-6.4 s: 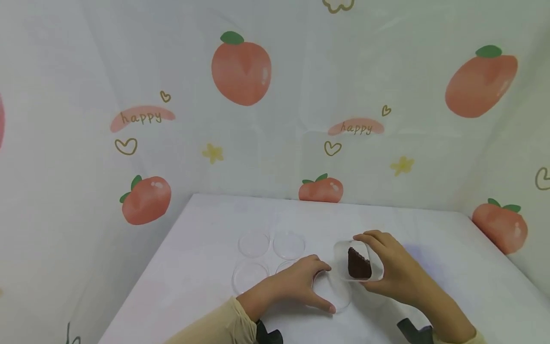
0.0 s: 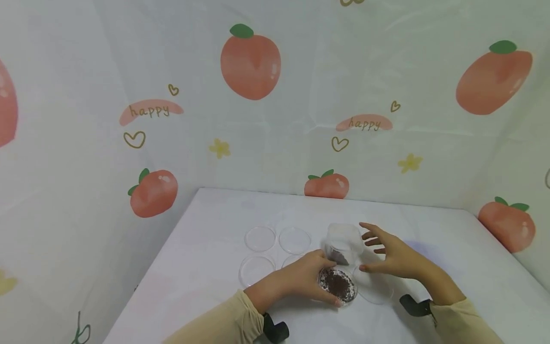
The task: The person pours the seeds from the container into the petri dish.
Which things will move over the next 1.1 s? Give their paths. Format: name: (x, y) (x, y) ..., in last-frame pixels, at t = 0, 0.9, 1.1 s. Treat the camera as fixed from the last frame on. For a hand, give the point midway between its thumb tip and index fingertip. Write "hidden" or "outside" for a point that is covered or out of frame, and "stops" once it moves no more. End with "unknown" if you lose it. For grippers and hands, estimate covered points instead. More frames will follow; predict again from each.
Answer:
right hand: (357, 247) (381, 290) (378, 291)

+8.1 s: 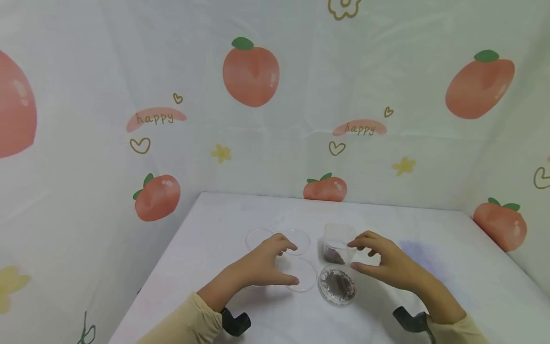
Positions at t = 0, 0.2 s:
left hand: (296, 268) (281, 266)

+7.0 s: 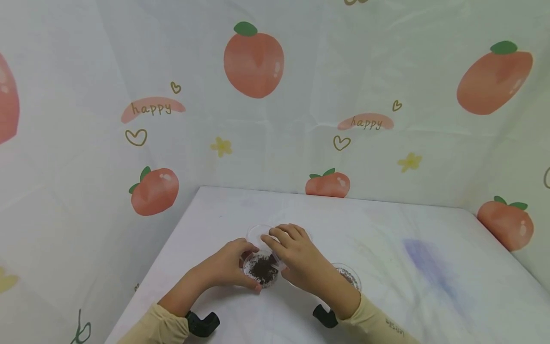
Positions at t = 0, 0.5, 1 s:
clear square plastic seed container: (273, 255) (276, 250) (296, 231)
right hand: (271, 254) (275, 252) (299, 231)

